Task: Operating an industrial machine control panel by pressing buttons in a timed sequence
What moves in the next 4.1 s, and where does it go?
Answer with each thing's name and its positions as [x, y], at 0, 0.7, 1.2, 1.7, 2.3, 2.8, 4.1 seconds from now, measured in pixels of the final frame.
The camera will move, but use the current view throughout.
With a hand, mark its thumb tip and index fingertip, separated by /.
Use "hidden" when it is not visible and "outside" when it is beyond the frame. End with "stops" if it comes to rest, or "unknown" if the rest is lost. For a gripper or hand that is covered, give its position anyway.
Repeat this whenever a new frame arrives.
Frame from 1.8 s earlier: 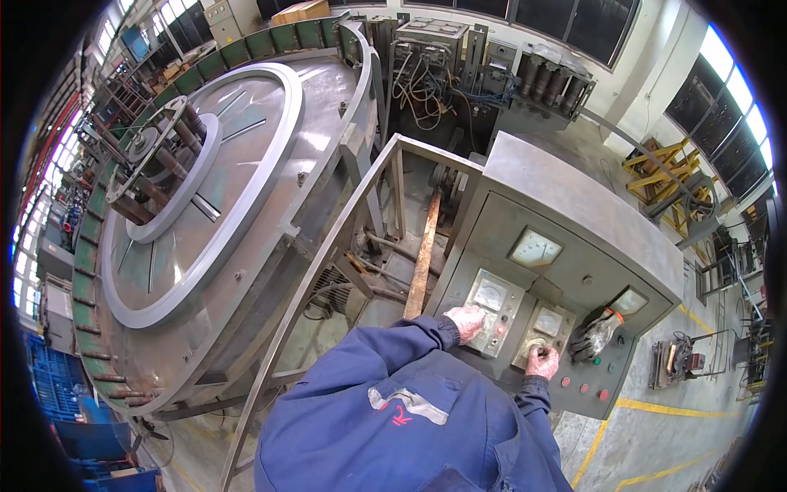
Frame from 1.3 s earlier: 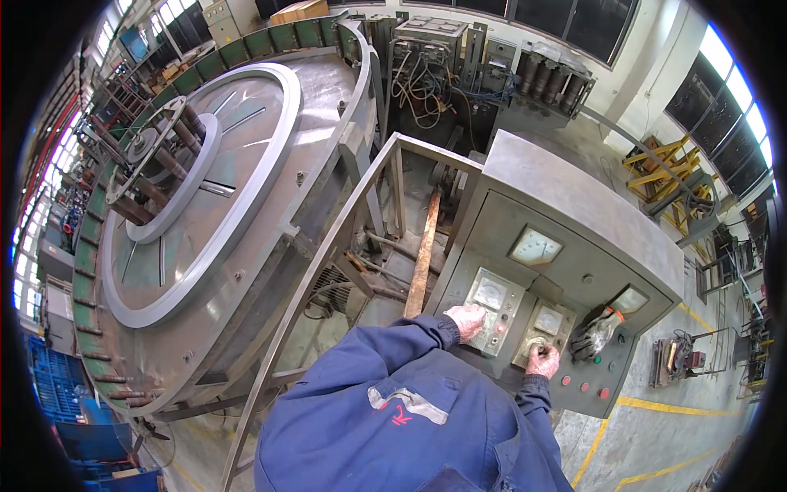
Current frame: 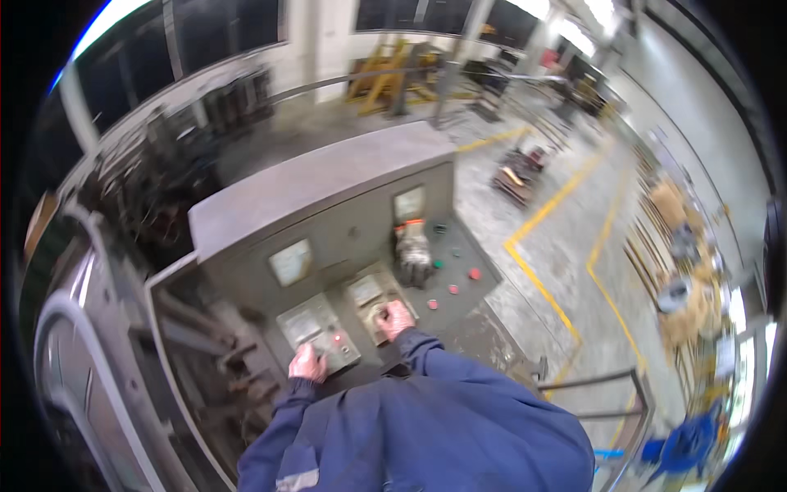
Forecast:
round control knob on a brass-coloured dial: [384, 314] [382, 317] [383, 317] [384, 316] [382, 315] [393, 311] [396, 303]

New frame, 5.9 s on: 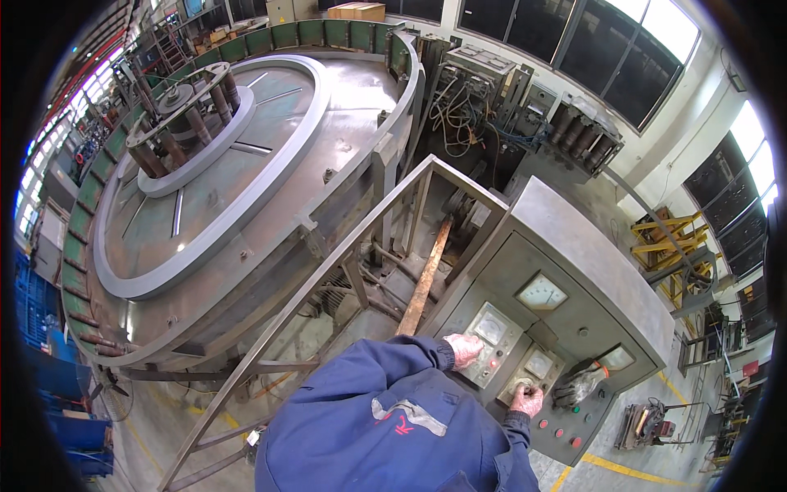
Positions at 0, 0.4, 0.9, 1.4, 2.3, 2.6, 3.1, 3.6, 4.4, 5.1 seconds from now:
left hand: [474, 361]/[476, 349] [467, 355]/[464, 349] [467, 357]/[466, 343] [468, 354]/[464, 341] [457, 361]/[454, 338] [465, 358]/[466, 344] [460, 353]/[460, 339] [465, 355]/[463, 340] [469, 360]/[467, 349] [475, 361]/[472, 347]
right hand: [524, 385]/[530, 386] [515, 387]/[524, 385] [510, 389]/[513, 379] [508, 388]/[515, 376] [511, 386]/[520, 374] [512, 388]/[517, 382] [509, 390]/[520, 381] [516, 396]/[526, 387] [526, 405]/[531, 402] [530, 399]/[536, 395]

